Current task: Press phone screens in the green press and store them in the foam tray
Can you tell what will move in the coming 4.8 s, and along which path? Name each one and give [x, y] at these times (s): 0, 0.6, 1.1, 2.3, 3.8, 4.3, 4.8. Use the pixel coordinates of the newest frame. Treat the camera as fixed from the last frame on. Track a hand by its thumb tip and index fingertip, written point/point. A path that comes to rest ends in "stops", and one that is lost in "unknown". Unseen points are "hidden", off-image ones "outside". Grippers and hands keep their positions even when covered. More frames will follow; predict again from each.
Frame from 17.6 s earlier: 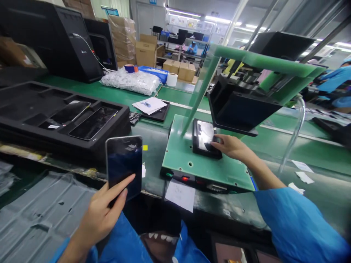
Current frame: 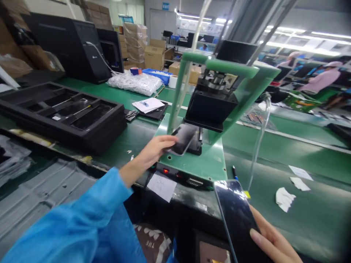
black phone screen with yellow tab: [184, 138] [113, 180] [139, 143] [142, 177] [154, 159] [159, 161] [153, 161]
black phone screen with yellow tab: [239, 219] [193, 133] [188, 132] hidden hidden hidden hidden
left hand: [176, 144]/[179, 141] [108, 195]/[114, 194] [143, 169]/[140, 149] [129, 171]/[122, 147] [130, 168]/[139, 170] [136, 166]/[149, 148] [131, 142]/[142, 137]
right hand: [246, 220]/[234, 199] [196, 136]/[194, 131] [195, 144]/[194, 140] [152, 182]/[148, 180] [170, 156]/[175, 159] stops

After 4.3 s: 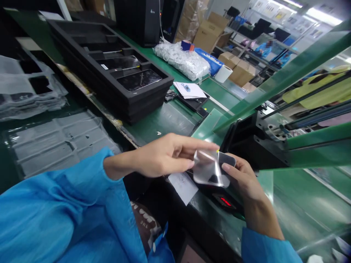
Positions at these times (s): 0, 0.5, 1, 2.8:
black phone screen with yellow tab: [213, 168] [204, 164] [204, 163] [196, 153]
left hand: [193, 165]/[221, 150] [201, 132]/[211, 131] [199, 134]/[211, 130] [234, 203]/[248, 169]

